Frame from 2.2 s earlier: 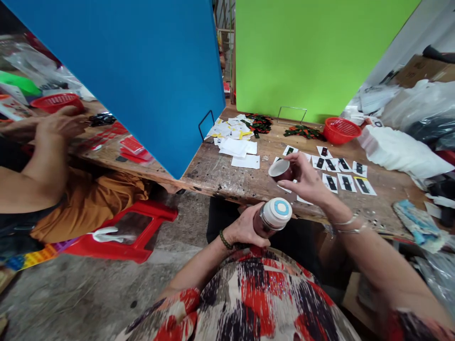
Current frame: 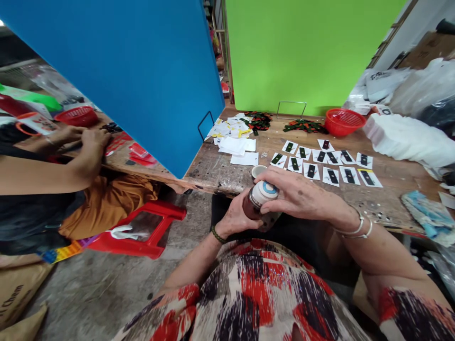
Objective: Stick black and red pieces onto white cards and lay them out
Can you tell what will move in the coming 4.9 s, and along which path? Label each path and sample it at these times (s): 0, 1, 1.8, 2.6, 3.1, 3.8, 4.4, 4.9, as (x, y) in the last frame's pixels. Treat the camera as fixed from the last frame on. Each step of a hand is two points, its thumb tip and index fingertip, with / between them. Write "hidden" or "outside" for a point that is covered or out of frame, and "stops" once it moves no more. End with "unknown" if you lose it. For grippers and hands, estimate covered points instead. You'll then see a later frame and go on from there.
maroon thermos bottle: (252, 204) (237, 196) (231, 192) (229, 190) (228, 190) (230, 189) (215, 159) (206, 146)
white thermos stopper: (266, 191) (292, 184) (295, 183) (295, 184) (295, 182) (291, 182) (264, 148) (213, 108)
left hand: (265, 222)/(261, 196) (248, 207)/(239, 191) (242, 202)/(234, 185) (239, 200)/(232, 182) (238, 199)/(231, 181) (241, 198)/(235, 180) (232, 169)/(215, 152) (222, 155)/(204, 141)
right hand: (260, 208)/(255, 190) (287, 194)/(288, 179) (287, 194)/(288, 180) (287, 194)/(287, 180) (287, 193)/(288, 179) (284, 191)/(288, 178) (260, 159)/(264, 147) (222, 129)/(218, 109)

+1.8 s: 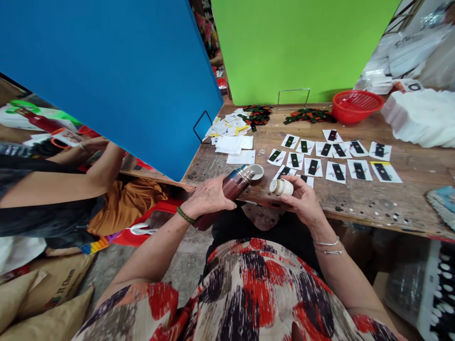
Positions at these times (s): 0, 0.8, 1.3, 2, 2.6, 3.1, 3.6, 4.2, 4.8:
maroon thermos bottle: (224, 194) (221, 192) (221, 192) (223, 192) (204, 163) (197, 149) (205, 153) (214, 141) (228, 132)
white thermos stopper: (282, 188) (282, 188) (282, 186) (278, 185) (249, 149) (186, 111) (139, 125) (171, 107) (201, 93)
left hand: (235, 204)/(228, 187) (231, 203)/(225, 184) (231, 202)/(225, 182) (234, 201)/(229, 182) (221, 172)/(204, 155) (213, 156)/(195, 143) (217, 161)/(203, 146) (225, 154)/(212, 133) (239, 147)/(230, 123)
right hand: (280, 196)/(283, 180) (280, 196)/(283, 179) (279, 195)/(283, 178) (278, 192)/(283, 178) (251, 159)/(256, 145) (208, 131)/(201, 110) (186, 137)/(179, 135) (196, 128)/(209, 109) (214, 115)/(212, 91)

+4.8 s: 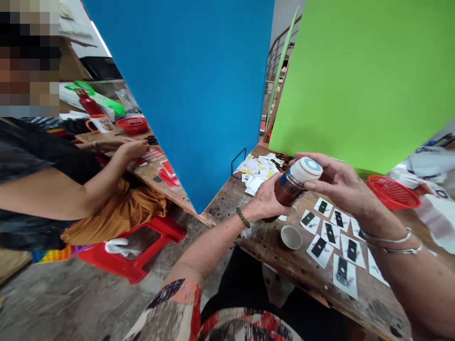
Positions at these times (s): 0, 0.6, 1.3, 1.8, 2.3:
maroon thermos bottle: (286, 190) (272, 140) (262, 135) stops
white thermos stopper: (308, 170) (279, 115) (265, 119) stops
left hand: (293, 210)/(290, 182) (282, 150)/(271, 135) (270, 138)/(259, 129) (269, 139)/(258, 127) (281, 180)/(279, 174)
right hand: (303, 186)/(295, 157) (306, 225)/(311, 183) unknown

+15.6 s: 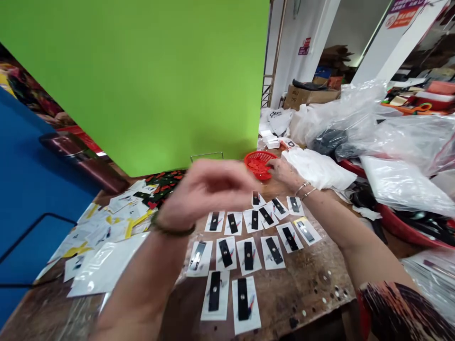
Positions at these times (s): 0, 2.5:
handful of small red pieces: (262, 169) (221, 243)
right hand: (271, 170)/(266, 168) (228, 231)/(218, 222)

